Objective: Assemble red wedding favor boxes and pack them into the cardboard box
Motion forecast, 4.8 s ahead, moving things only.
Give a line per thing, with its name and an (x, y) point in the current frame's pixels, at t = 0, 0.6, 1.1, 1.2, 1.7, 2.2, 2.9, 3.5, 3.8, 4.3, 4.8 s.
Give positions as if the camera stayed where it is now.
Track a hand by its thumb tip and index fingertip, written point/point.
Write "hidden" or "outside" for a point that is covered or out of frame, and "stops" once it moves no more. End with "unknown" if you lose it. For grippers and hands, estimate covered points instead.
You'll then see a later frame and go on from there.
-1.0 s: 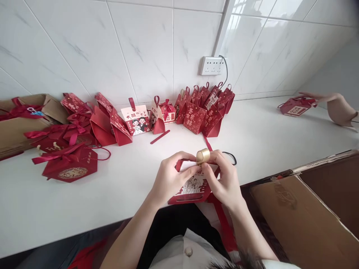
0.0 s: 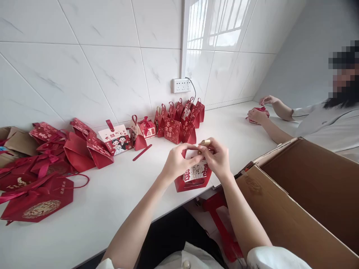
red favor box with gold loop handle: (194, 172) (202, 157) (208, 148) (212, 148) (211, 146) (231, 179) (234, 171) (245, 174) (242, 177) (243, 178) (245, 180)
left hand: (201, 156)/(199, 150) (206, 151)/(203, 154) (219, 150)/(216, 154) (222, 149)/(220, 150) (232, 152)/(231, 157) (236, 143)/(227, 140) (247, 148)/(232, 151) (251, 148)/(246, 152) (248, 145)/(242, 151) (249, 152)/(244, 153) (252, 153)/(247, 154)
right hand: (200, 145)/(201, 149) (207, 145)/(207, 149) (224, 143)/(221, 149) (228, 143)/(225, 148) (242, 148)/(238, 152) (250, 135)/(241, 142) (259, 136)/(252, 135) (263, 139)/(257, 133) (255, 150)/(248, 151) (255, 151)/(249, 157) (256, 152)/(250, 159)

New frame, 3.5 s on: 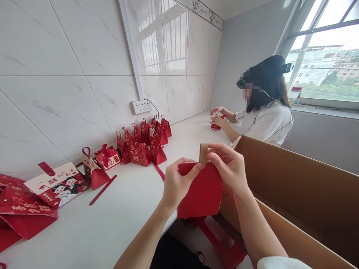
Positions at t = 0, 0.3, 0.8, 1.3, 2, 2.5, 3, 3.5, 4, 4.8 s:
red favor box with gold loop handle: (200, 191) (199, 195) (200, 196) (203, 197) (200, 198) (198, 200) (199, 203) (197, 199) (198, 189) (217, 210)
left hand: (201, 163)/(199, 167) (197, 162)/(196, 167) (200, 167)/(198, 168) (202, 168)/(201, 168) (203, 169)/(204, 167) (202, 173)/(205, 171) (203, 173)/(205, 179) (204, 174)/(208, 175) (202, 175)/(205, 175) (207, 179)/(210, 175)
right hand: (205, 155)/(203, 148) (204, 165)/(200, 165) (204, 165)/(202, 171) (206, 166)/(204, 173) (211, 170)/(208, 171) (211, 172)/(207, 174) (212, 174)/(206, 175) (209, 173)/(207, 163) (213, 167)/(212, 168) (214, 144)/(204, 144)

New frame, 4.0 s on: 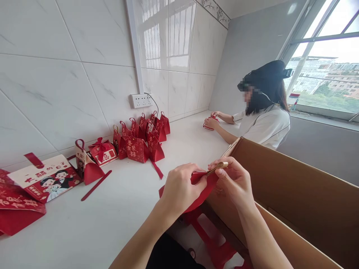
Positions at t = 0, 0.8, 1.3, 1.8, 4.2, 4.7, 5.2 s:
red favor box with gold loop handle: (199, 189) (218, 210) (224, 217) (331, 195) hidden hidden hidden
bunch of red floral and cartoon-couple favor boxes: (31, 190) (31, 190) (31, 190) (31, 190) (31, 190) (31, 190) outside
left hand: (203, 175)/(205, 175) (210, 179)/(211, 175) (224, 199)/(222, 189) (214, 242)/(210, 243) unknown
right hand: (216, 167)/(215, 168) (218, 144)/(207, 143) (245, 166)/(247, 168) outside (224, 157)/(224, 159) (126, 189)/(120, 186) outside/(0, 184)

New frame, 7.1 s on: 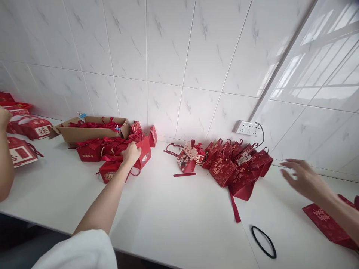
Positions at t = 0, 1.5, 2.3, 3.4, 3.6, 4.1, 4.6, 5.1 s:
red tapered favor box with oval picture: (142, 152) hidden (331, 221) stops
red favor box with ribbon bow and gold emblem: (111, 171) (177, 186) (191, 186) (160, 170) stops
red favor box with ribbon bow and gold emblem: (127, 150) (127, 150) (132, 151) (210, 177) (211, 180) (214, 177) (201, 183) (200, 183)
left hand: (141, 147)/(137, 142) (181, 201)/(169, 177) (137, 155)/(131, 148) (200, 201)/(196, 171) (203, 198)/(198, 174) (189, 189)/(195, 172) (197, 184)/(192, 175) (192, 182)/(193, 182)
right hand: (280, 165)/(278, 165) (247, 177)/(248, 177) (191, 195)/(201, 179) (223, 178)/(208, 176) (214, 179)/(201, 180) (229, 182)/(220, 176) (216, 182)/(204, 183) (217, 182)/(207, 177)

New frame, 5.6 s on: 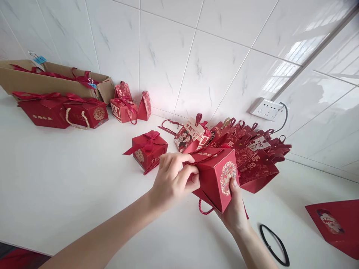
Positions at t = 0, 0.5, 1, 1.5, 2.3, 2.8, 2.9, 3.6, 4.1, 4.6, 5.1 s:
red favor box with ribbon bow and gold emblem: (213, 176) (214, 175) (209, 175) (210, 180) (209, 176) (205, 168) (203, 172) (212, 189) (206, 200) (210, 207) (204, 199)
left hand: (192, 169)/(195, 174) (195, 169)/(195, 169) (206, 180)/(202, 157) (205, 185)/(206, 168) (206, 185)/(207, 169) (186, 155)/(185, 145) (188, 152)/(196, 156) (199, 173)/(196, 162) (202, 171)/(198, 173) (208, 194)/(204, 191) (203, 181)/(187, 190)
right hand: (230, 175)/(210, 166) (233, 171)/(217, 166) (213, 173)/(199, 174) (215, 184)/(210, 180) (215, 182)/(216, 181) (217, 188)/(209, 191) (210, 200)/(204, 203) (238, 172)/(231, 170) (236, 176)/(231, 192) (219, 181)/(228, 198) (215, 189)/(224, 205)

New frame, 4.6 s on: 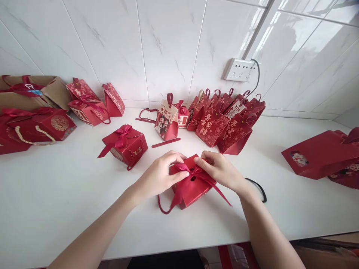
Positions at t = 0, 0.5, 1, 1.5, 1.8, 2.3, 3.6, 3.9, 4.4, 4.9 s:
red favor box with ribbon bow and gold emblem: (191, 182) (183, 177) (183, 177) (182, 182) (176, 183) (180, 185) (187, 186) (188, 186) (190, 186) (195, 185)
left hand: (187, 171)/(184, 170) (177, 162)/(165, 174) (172, 168)/(156, 172) (179, 171)/(160, 175) (175, 175)/(164, 180) (187, 182)/(174, 163) (195, 181)/(183, 166) (189, 169)/(178, 161) (184, 164)/(177, 168) (183, 161)/(178, 161)
right hand: (195, 157)/(207, 168) (192, 164)/(204, 176) (195, 166)/(204, 172) (186, 166)/(192, 159) (175, 177)/(170, 176) (178, 197)/(173, 193) (205, 164)/(212, 179) (198, 166)/(205, 177) (213, 172)/(212, 182) (222, 177)/(219, 189)

